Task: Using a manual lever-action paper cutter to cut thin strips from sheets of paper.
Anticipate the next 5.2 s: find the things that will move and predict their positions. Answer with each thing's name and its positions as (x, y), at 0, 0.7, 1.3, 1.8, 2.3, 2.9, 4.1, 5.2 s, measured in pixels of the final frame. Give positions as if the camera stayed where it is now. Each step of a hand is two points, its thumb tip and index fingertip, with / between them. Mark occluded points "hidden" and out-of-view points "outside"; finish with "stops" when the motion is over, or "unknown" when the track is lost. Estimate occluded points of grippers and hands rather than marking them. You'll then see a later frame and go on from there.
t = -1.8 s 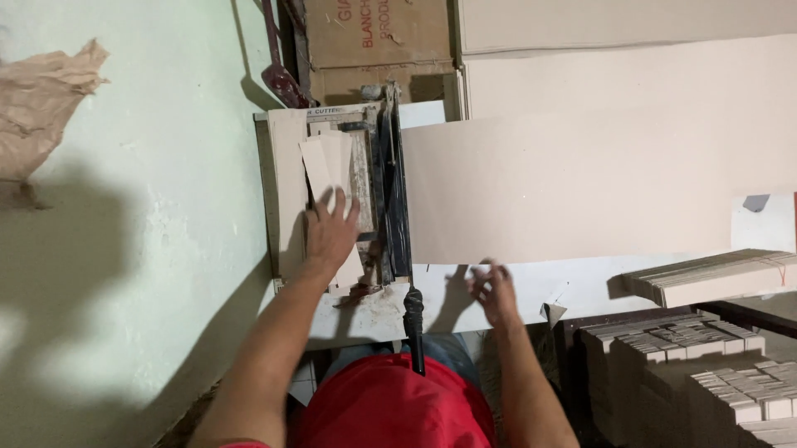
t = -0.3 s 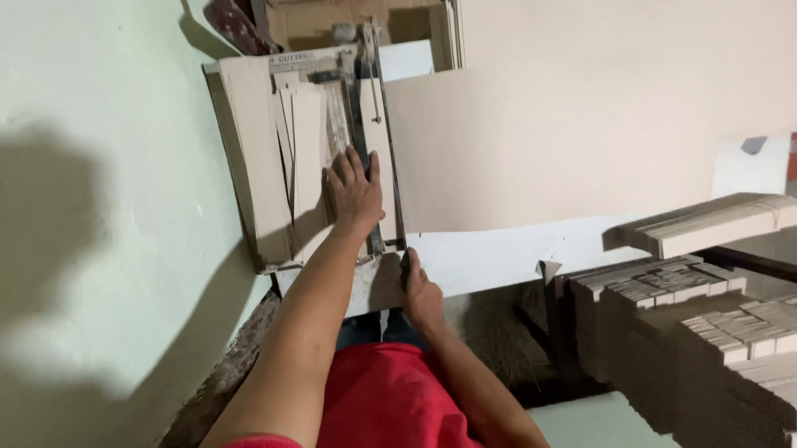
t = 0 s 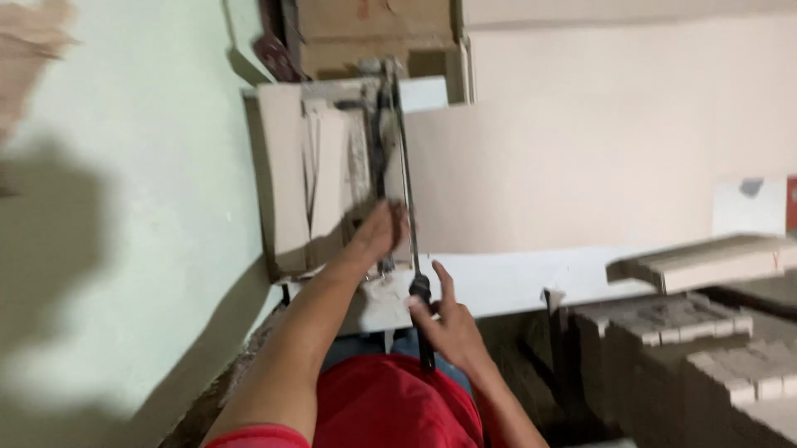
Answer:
large beige paper sheet: (560, 174) (572, 157) (568, 180) (573, 190) (557, 189) (531, 155) (556, 164) (546, 167)
beige paper strip: (395, 180) (326, 187) (327, 183) (327, 183) (327, 183) (327, 183) hidden hidden
left hand: (379, 185)/(390, 190) (351, 230)/(356, 212) (377, 237)/(380, 220) (375, 241)/(378, 228) (376, 233)/(387, 222) (390, 221)/(384, 170) (354, 252)/(356, 245) (395, 237)/(388, 178)
right hand: (412, 296)/(434, 261) (507, 226)/(509, 233) (493, 248)/(496, 249) (509, 266)/(511, 268) (493, 265)/(496, 271) (457, 238)/(456, 254) (493, 231)/(503, 243) (395, 314)/(422, 268)

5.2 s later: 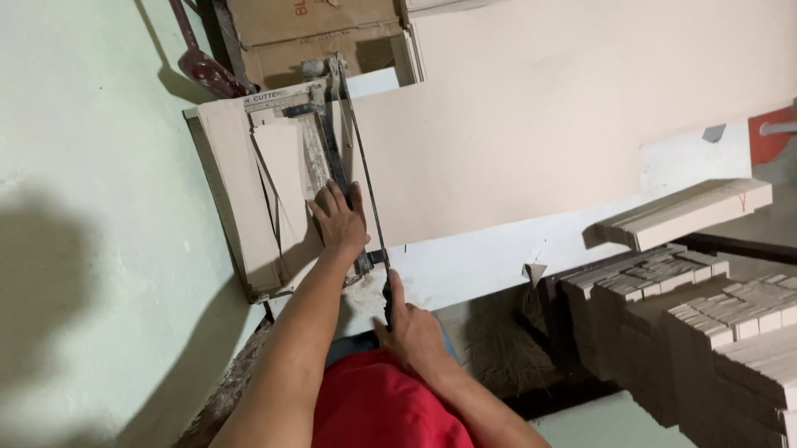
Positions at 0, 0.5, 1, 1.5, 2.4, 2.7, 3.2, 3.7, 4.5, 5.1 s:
large beige paper sheet: (498, 154) (498, 154) (504, 166) (488, 153) (488, 153) (497, 162) (476, 159) (482, 151) (482, 151) (486, 157)
beige paper strip: hidden (360, 175) (289, 194) (288, 192) (288, 192) hidden hidden hidden hidden hidden
beige paper strip: hidden hidden hidden hidden (355, 185) (295, 193) (290, 195) (290, 195) (290, 195) hidden
beige paper strip: hidden hidden hidden hidden hidden hidden hidden hidden (361, 178) (289, 194)
left hand: (369, 239)/(352, 182) (383, 232)/(382, 210) (321, 266)/(326, 262) (368, 233)/(344, 210) (357, 216)/(362, 219) (331, 271)/(326, 269) (374, 239)/(350, 204) (362, 239)/(356, 183) (357, 207)/(366, 205) (308, 271)/(316, 263)
right hand: (374, 321)/(395, 270) (386, 309)/(406, 269) (465, 232)/(467, 243) (422, 244)/(425, 253) (407, 288)/(412, 265) (480, 221)/(483, 231) (450, 228)/(449, 238) (399, 317)/(403, 272) (386, 320)/(408, 264) (491, 212)/(489, 220)

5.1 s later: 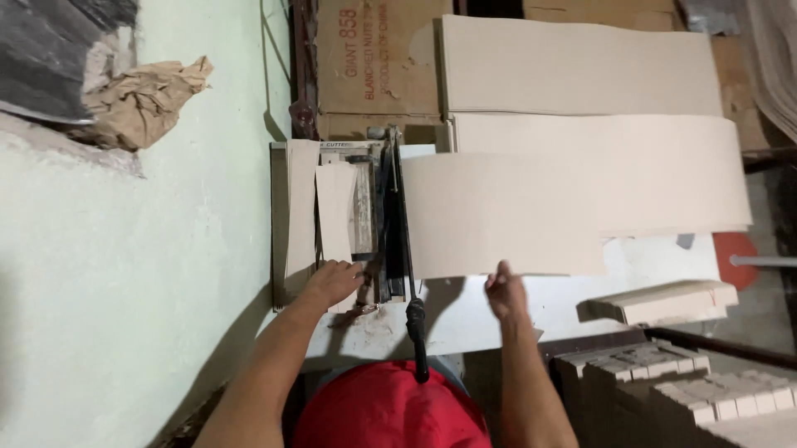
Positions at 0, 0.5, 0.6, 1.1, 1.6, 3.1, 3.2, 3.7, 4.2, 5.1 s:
large beige paper sheet: (504, 214) (654, 191) (629, 190) (576, 196) (584, 207) (490, 241) (488, 235) (484, 214) stops
left hand: (339, 287)/(346, 282) (365, 306)/(373, 293) (365, 323)/(370, 308) (359, 420)/(347, 412) (355, 400)/(342, 387) (364, 340)/(362, 327) (372, 331)/(370, 319) (396, 257)/(393, 229) (385, 257)/(383, 222) (385, 258)/(386, 220)
right hand: (503, 261)/(501, 268) (761, 273)/(749, 272) (769, 239)/(760, 241) (616, 151)/(625, 138) (546, 276)/(538, 286) (452, 305)/(457, 309) (451, 299)/(454, 302) (447, 276)/(448, 281) (434, 286)/(432, 298) (403, 329)/(418, 296)

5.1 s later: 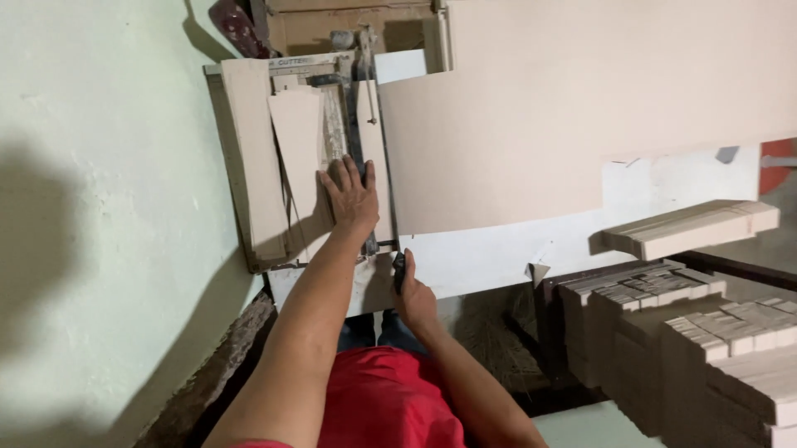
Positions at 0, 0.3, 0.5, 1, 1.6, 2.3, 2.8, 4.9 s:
large beige paper sheet: (493, 148) (493, 148) (493, 148) (501, 152) (479, 161) (483, 144) stops
beige paper strip: (375, 156) (378, 173) (359, 186) (311, 176) (306, 162) (306, 162) (306, 162) hidden
beige paper strip: hidden hidden hidden hidden hidden hidden (378, 157) (291, 176)
left hand: (373, 211)/(370, 164) (387, 206)/(389, 205) (388, 256)/(377, 266) (335, 203)/(321, 171) (326, 178)/(323, 144) (373, 215)/(363, 169) (383, 207)/(390, 184) (379, 245)/(378, 248)
right hand: (397, 290)/(412, 253) (392, 305)/(419, 259) (425, 277)/(422, 262) (480, 227)/(493, 235) (468, 233)/(469, 240) (381, 296)/(409, 249) (387, 293)/(416, 253) (423, 274)/(429, 244)

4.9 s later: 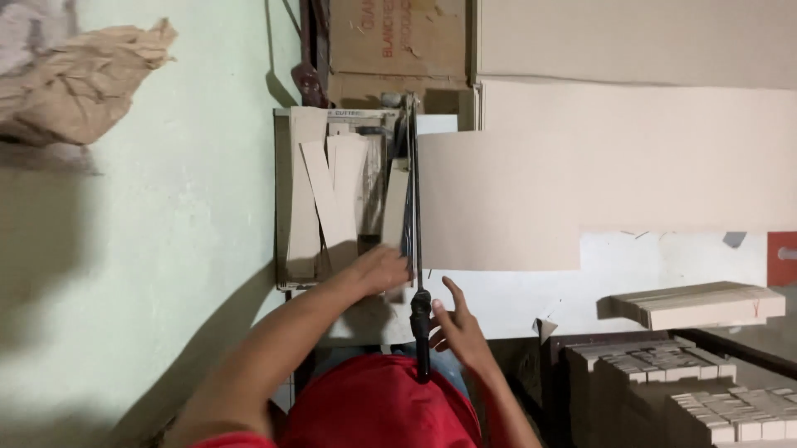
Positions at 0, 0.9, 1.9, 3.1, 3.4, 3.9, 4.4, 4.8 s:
large beige paper sheet: (498, 200) (484, 229) (480, 197) (486, 195) stops
paper cutter lever with black handle: (418, 255) (418, 255) (418, 255) (411, 235) (413, 232) (417, 252) stops
beige paper strip: (396, 214) (355, 200) (342, 199) (342, 199) (342, 199) (342, 199) hidden hidden
beige paper strip: hidden hidden hidden (402, 188) (402, 188) (404, 205) (350, 200) (339, 201)
left hand: (395, 277)/(393, 280) (359, 225)/(351, 192) (356, 213)/(360, 206) (396, 245)/(399, 198) (394, 245)/(399, 196) (413, 256)/(410, 257) (364, 268)/(362, 272) (350, 234)/(350, 215)
right hand: (435, 303)/(442, 279) (488, 289)/(488, 301) (471, 260)/(467, 267) (403, 311)/(419, 291) (405, 311)/(418, 289) (441, 262)/(437, 263) (414, 240)/(410, 238) (470, 265)/(476, 274)

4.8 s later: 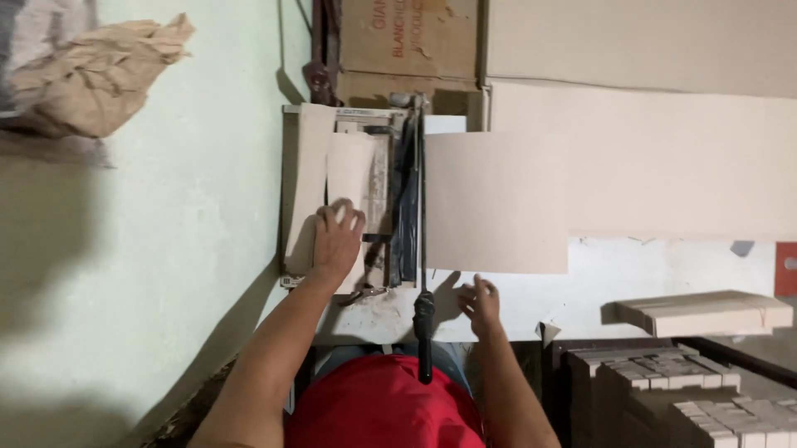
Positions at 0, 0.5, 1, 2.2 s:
large beige paper sheet: (496, 203) (480, 226) (478, 204) (487, 211)
left hand: (357, 238)/(357, 219) (368, 242)/(366, 222) (406, 250)/(405, 204) (362, 276)/(361, 269)
right hand: (474, 272)/(481, 281) (480, 286)/(481, 295) (466, 266)/(457, 280) (485, 268)/(490, 279)

